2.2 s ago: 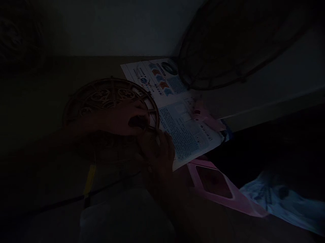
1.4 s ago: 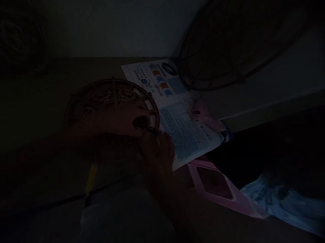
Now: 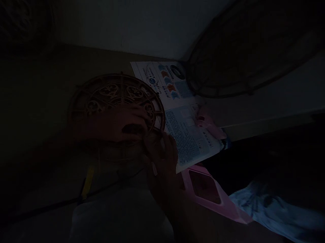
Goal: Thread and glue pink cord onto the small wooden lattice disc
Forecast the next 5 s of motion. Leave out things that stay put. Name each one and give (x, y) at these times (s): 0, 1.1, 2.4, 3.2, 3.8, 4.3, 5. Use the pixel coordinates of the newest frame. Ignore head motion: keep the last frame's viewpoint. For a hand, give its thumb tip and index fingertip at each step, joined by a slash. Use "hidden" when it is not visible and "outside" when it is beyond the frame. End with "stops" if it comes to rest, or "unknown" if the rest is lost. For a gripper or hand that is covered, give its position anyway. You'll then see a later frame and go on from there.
left hand: (144, 135)/(147, 135) (147, 136)/(147, 136) (142, 139)/(146, 139) (141, 137)/(146, 140) (143, 139)/(147, 142) (142, 139)/(143, 142) (145, 138)/(147, 139)
right hand: (146, 154)/(144, 136) (144, 157)/(145, 138) (143, 161)/(144, 142) (145, 160)/(141, 144) (146, 162)/(143, 146) (146, 160)/(142, 144) (145, 160)/(141, 142)

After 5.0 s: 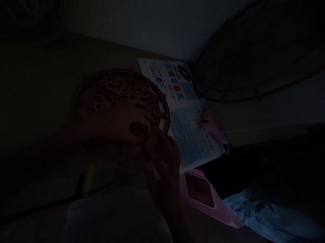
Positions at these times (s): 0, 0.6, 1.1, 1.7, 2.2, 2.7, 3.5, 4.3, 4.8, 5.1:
left hand: (149, 136)/(151, 137) (148, 132)/(149, 131) (150, 133)/(149, 133) (149, 134)/(147, 133) (146, 132)/(150, 132) (147, 135)/(150, 130) (148, 133)/(149, 130) (148, 135)/(148, 132) (148, 115)/(148, 120) (148, 90)/(139, 102)
right hand: (147, 159)/(145, 140) (146, 165)/(146, 145) (148, 163)/(146, 143) (146, 161)/(145, 142) (147, 162)/(147, 143) (145, 161)/(149, 141) (145, 161)/(149, 142) (150, 163)/(150, 145) (169, 157)/(170, 159) (201, 146)/(196, 145)

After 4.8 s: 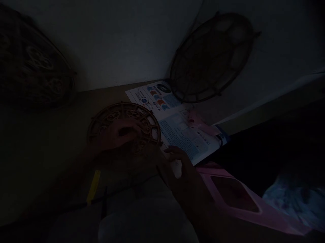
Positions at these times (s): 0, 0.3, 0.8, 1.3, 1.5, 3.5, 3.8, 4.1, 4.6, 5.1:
pink hot glue gun: (200, 122) (200, 122) (200, 122) (200, 122) (200, 122) (200, 121) (202, 124) (206, 131) (174, 153) (169, 150)
left hand: (138, 133)/(140, 136) (132, 118)/(131, 125) (145, 136)/(147, 123) (141, 136)/(143, 137) (139, 140)/(140, 144) (145, 138)/(146, 130) (144, 137)/(149, 128) (145, 137)/(150, 132) stops
right hand: (163, 159)/(163, 160) (185, 144)/(185, 144) (174, 138)/(158, 136) (160, 138)/(151, 121) (150, 154)/(143, 137) (201, 128)/(197, 125) unknown

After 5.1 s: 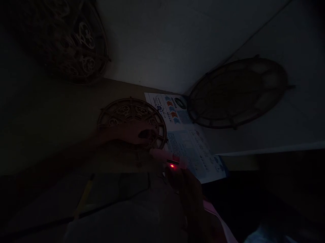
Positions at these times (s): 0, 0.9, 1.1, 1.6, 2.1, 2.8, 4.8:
pink hot glue gun: (171, 161) (173, 159) (173, 159) (177, 153) (173, 153) (172, 155) (176, 161)
right hand: (170, 167)/(169, 162) (172, 164)/(170, 165) (173, 164)/(168, 168) (177, 159)/(170, 157) (166, 161)/(170, 156) (166, 163)/(171, 156) (173, 173)/(173, 168)

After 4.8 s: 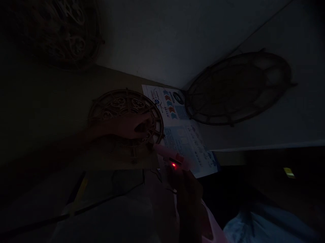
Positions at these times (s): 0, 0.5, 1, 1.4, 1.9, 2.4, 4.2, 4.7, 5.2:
pink hot glue gun: (173, 158) (173, 159) (172, 160) (196, 167) (211, 158) hidden (201, 144) stops

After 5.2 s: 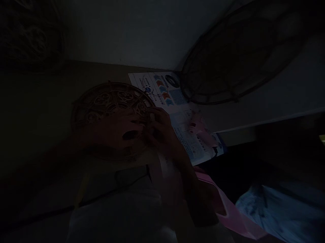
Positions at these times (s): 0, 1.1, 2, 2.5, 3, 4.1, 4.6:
right hand: (144, 130)/(145, 131) (144, 130)/(143, 129) (150, 128)/(148, 121) (146, 128)/(144, 125) (148, 128)/(145, 130) (148, 126)/(147, 131) (150, 127)/(146, 128)

